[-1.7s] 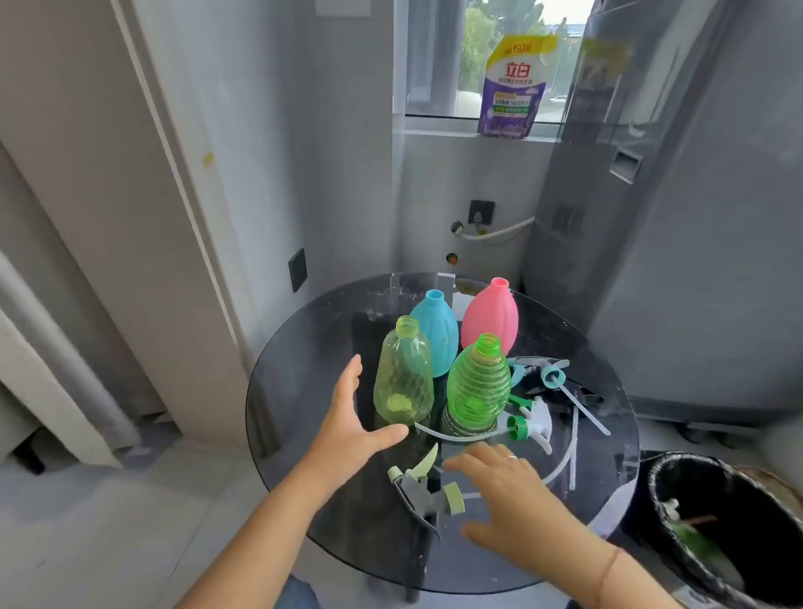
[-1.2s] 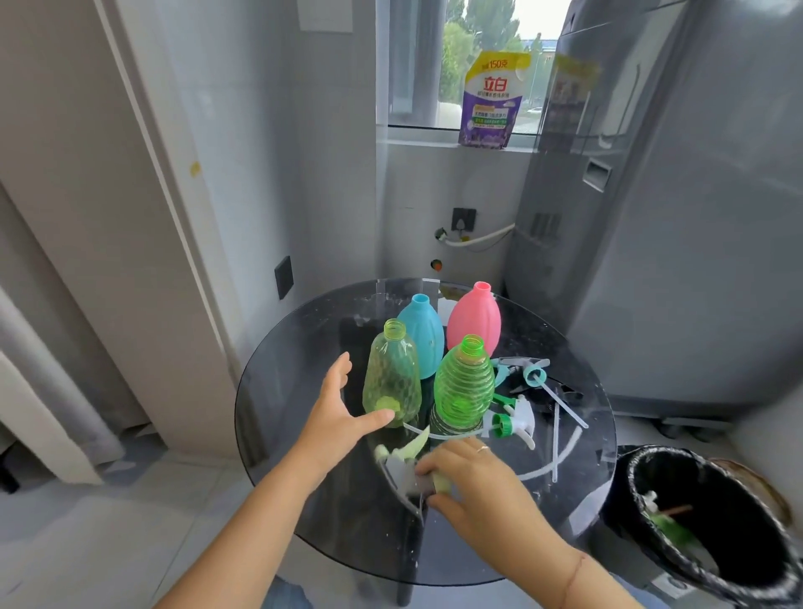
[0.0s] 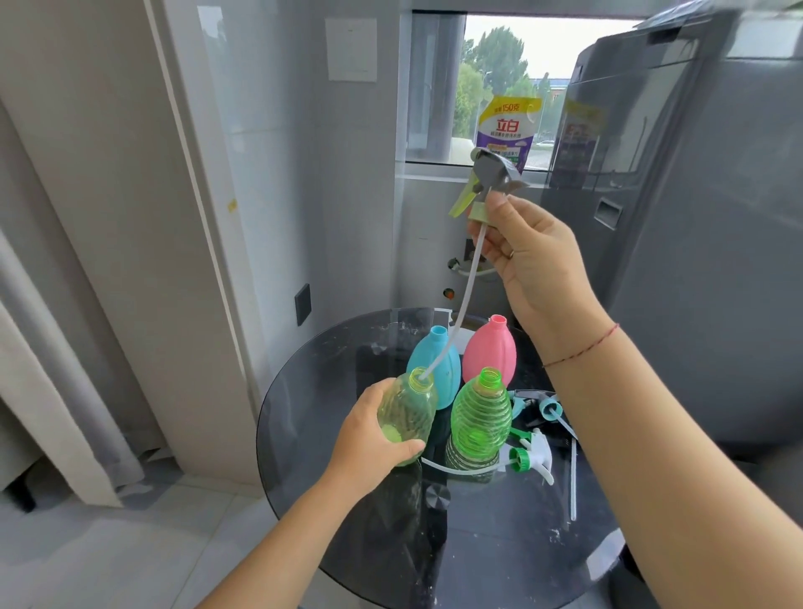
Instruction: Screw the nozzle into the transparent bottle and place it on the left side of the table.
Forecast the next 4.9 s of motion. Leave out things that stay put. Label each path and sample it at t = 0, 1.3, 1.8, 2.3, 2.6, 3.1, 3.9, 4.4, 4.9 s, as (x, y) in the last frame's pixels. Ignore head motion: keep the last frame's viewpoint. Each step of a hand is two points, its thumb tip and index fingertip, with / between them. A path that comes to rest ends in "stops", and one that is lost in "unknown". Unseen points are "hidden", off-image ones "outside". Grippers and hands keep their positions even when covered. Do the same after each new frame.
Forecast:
transparent yellowish bottle: (406, 414) (432, 461) (435, 384) (446, 391) (464, 415) (450, 414) (431, 398) (320, 354) (312, 341)
gray and pale green spray nozzle: (492, 178) (441, 313) (459, 293) (476, 290) (479, 283) (475, 285) (447, 303) (308, 283) (309, 281)
left hand: (424, 443)/(403, 382) (444, 464)/(465, 419) (475, 402)/(420, 357) (482, 436)/(432, 381) (476, 460)/(468, 403) (474, 450)/(444, 399) (469, 426)/(439, 368) (340, 379)/(323, 346) (328, 363)/(313, 333)
right hand: (492, 199)/(478, 200) (453, 344)/(423, 335) (445, 315)/(438, 337) (463, 318)/(453, 323) (483, 314)/(464, 322) (458, 314)/(453, 322) (432, 329)/(428, 329) (324, 379)/(347, 352) (318, 359)/(335, 344)

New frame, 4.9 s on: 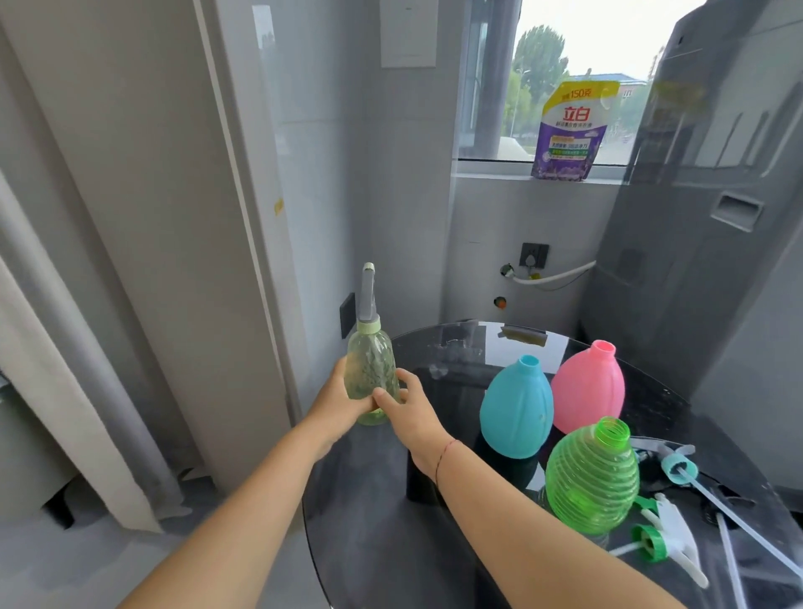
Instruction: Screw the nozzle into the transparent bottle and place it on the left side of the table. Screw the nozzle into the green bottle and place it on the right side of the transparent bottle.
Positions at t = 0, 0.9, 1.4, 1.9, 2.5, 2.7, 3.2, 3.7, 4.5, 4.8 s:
transparent yellowish bottle: (370, 370) (394, 395) stops
green ribbed bottle: (592, 477) (584, 469) (555, 454) (397, 412) (481, 465) (469, 465) (497, 464) (506, 467) (521, 452) (523, 459)
white and green spray nozzle: (669, 535) (655, 535) (649, 536) (638, 568) (609, 541) (579, 477) (792, 310) (693, 313) (644, 364) (637, 421)
left hand: (386, 394)/(367, 356) (707, 560)/(621, 444) (638, 497)/(582, 425) (472, 435)/(395, 392) (550, 509)/(498, 436) (535, 495)/(482, 439) (549, 523)/(512, 429) (560, 528)/(520, 428) (585, 516)/(534, 415) (590, 519)/(547, 426)
right hand: (375, 390)/(392, 369) (674, 516)/(670, 498) (643, 556)/(625, 499) (621, 514)/(606, 504) (643, 476)/(638, 466) (635, 495)/(618, 452) (698, 393)/(676, 437) (663, 395)/(643, 428) (595, 428)/(571, 416) (587, 435)/(574, 417)

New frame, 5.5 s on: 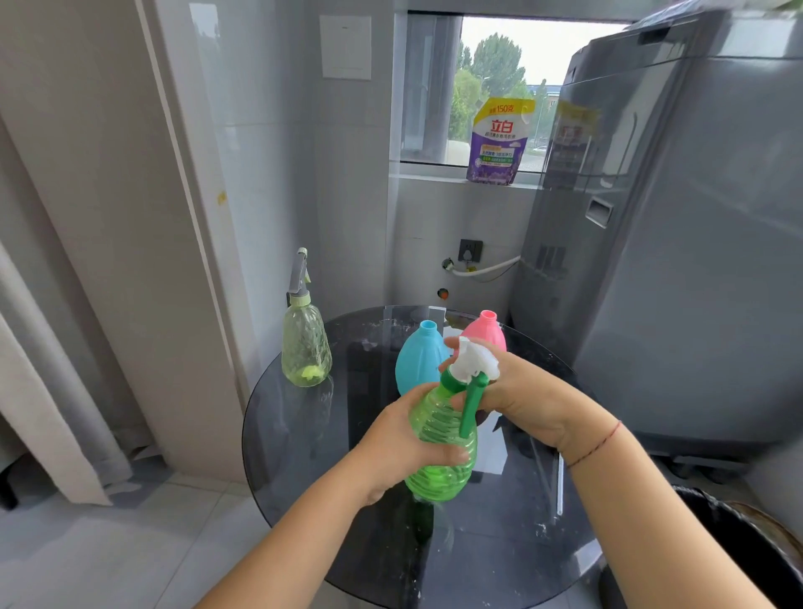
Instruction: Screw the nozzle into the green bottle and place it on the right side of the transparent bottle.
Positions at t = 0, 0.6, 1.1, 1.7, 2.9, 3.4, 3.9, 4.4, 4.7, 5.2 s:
green ribbed bottle: (440, 442) (442, 485) (457, 462) (452, 471) (457, 411) (458, 425) (457, 414) (418, 401) (381, 383) (360, 352)
white and green spray nozzle: (470, 368) (481, 370) (465, 342) (484, 340) (470, 319) (481, 321) (476, 322) (436, 319) (405, 310) (368, 297)
left hand: (471, 457)/(460, 393) (461, 469)/(487, 433) (470, 437)/(486, 413) (464, 432)/(492, 425) (498, 416)/(473, 372) (497, 446)/(470, 376) (500, 446)/(462, 389) (458, 435)/(423, 379) (401, 411)/(376, 354) (359, 370)/(347, 351)
right hand: (446, 405)/(437, 348) (461, 401)/(435, 381) (455, 372)/(429, 367) (477, 366)/(444, 365) (467, 343)/(445, 341) (475, 347)/(450, 355) (466, 348)/(446, 356) (413, 363)/(419, 350) (378, 403)/(398, 364) (349, 369)/(364, 345)

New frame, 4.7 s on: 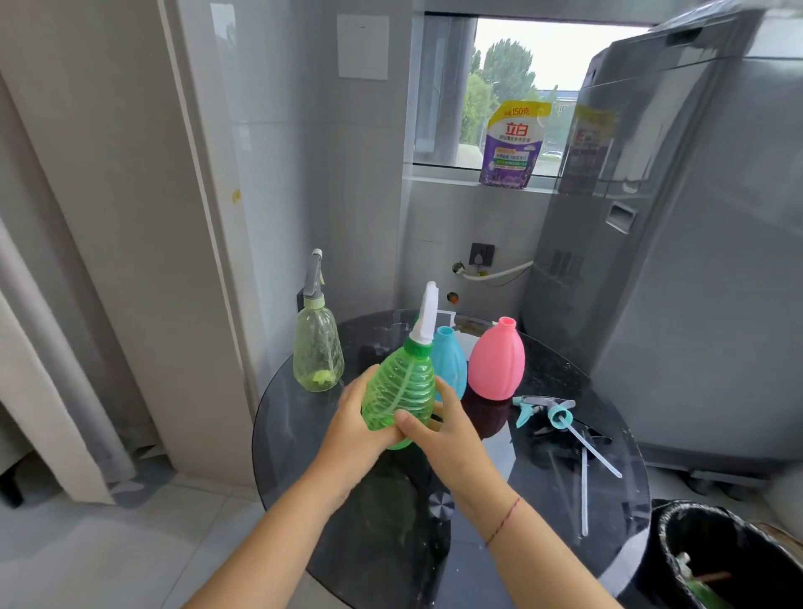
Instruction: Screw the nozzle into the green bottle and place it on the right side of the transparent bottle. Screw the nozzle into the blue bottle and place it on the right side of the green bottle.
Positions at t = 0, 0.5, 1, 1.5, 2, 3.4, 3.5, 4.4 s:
green ribbed bottle: (399, 392) (374, 358) stops
white and green spray nozzle: (425, 316) (382, 299) (372, 298) stops
blue bottle: (448, 363) (448, 363) (448, 363) (448, 363) (449, 363) (479, 444) (488, 454) (503, 479)
gray and turquoise spray nozzle: (545, 409) (545, 409) (545, 409) (545, 409) (536, 406) (502, 340) (508, 341) (516, 347)
left hand: (419, 421)/(393, 361) (373, 376)/(361, 356) (371, 401)/(349, 358) (426, 410)/(399, 357) (466, 374)/(415, 330) (498, 455)/(474, 390) (496, 454)/(492, 405) (504, 477)/(514, 432)
right hand: (395, 413)/(415, 372) (362, 375)/(379, 351) (359, 373)/(397, 350) (450, 401)/(449, 382) (547, 403)/(570, 401) (480, 349)/(466, 349) (487, 354)/(465, 352) (498, 374)/(470, 378)

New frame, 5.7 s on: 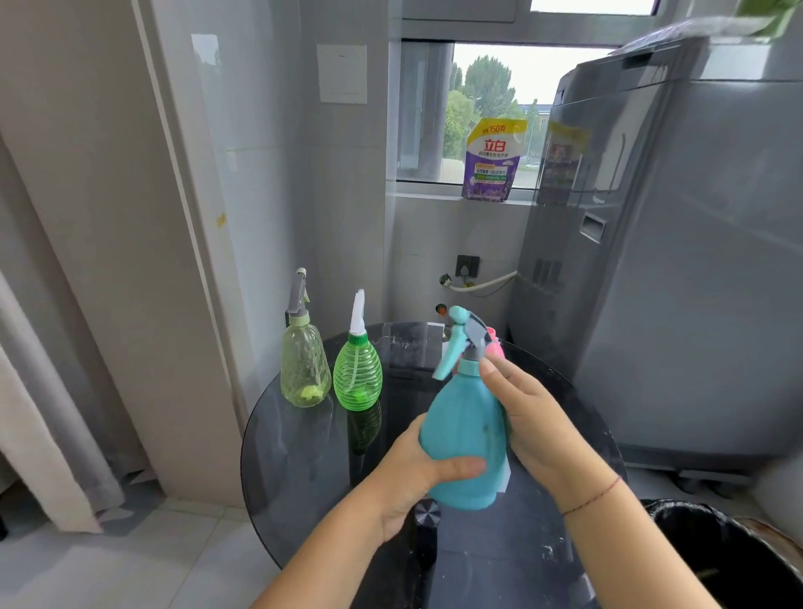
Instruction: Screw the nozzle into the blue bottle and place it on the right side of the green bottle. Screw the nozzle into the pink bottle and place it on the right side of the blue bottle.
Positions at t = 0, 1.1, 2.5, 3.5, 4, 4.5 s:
blue bottle: (464, 439) (457, 438) (416, 370) stops
gray and turquoise spray nozzle: (465, 337) (479, 351) (423, 308) stops
pink bottle: (494, 345) (494, 345) (494, 345) (496, 353) (488, 435) (469, 462)
black spray nozzle: hidden (558, 442) (558, 442) (552, 440) (549, 439) (534, 425)
left hand: (489, 473)/(467, 419) (492, 477)/(431, 397) (434, 416)/(394, 377) (498, 415)/(458, 362) (494, 483)/(442, 413) (490, 504)/(436, 425)
right hand: (475, 362)/(455, 365) (463, 371)/(456, 386) (423, 383)/(435, 371) (472, 400)/(493, 357) (560, 411)/(585, 440) (541, 430)/(556, 450)

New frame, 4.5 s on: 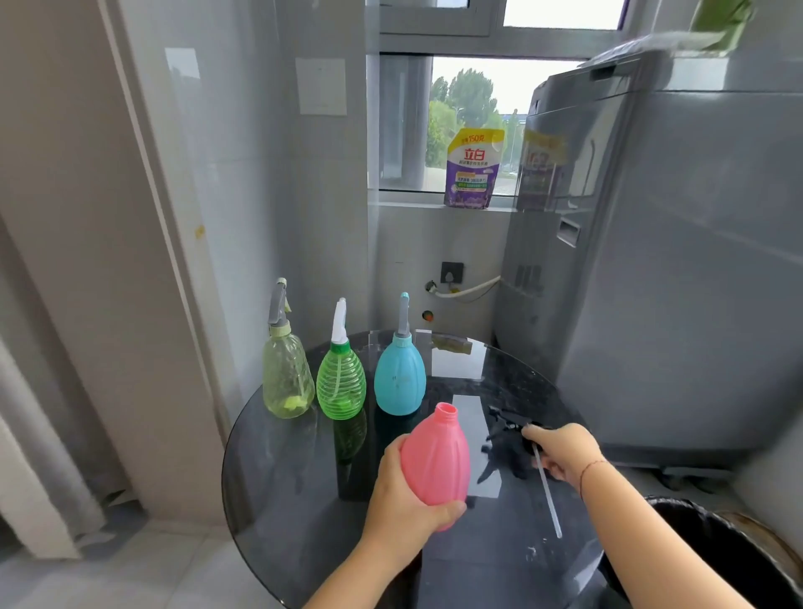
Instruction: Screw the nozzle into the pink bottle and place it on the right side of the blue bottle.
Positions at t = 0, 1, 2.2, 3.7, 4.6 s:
pink bottle: (435, 462) (419, 452) (437, 479) (442, 474) (480, 415)
black spray nozzle: (517, 427) (469, 297) (445, 371) (463, 361) (491, 346)
left hand: (471, 507)/(417, 431) (451, 499)/(405, 421) (460, 516)/(444, 442) (473, 508)/(446, 430) (493, 442)/(440, 389)
right hand: (523, 432)/(538, 451) (468, 324)/(462, 332) (455, 389)/(431, 389) (447, 380)/(434, 381) (467, 425)/(488, 385)

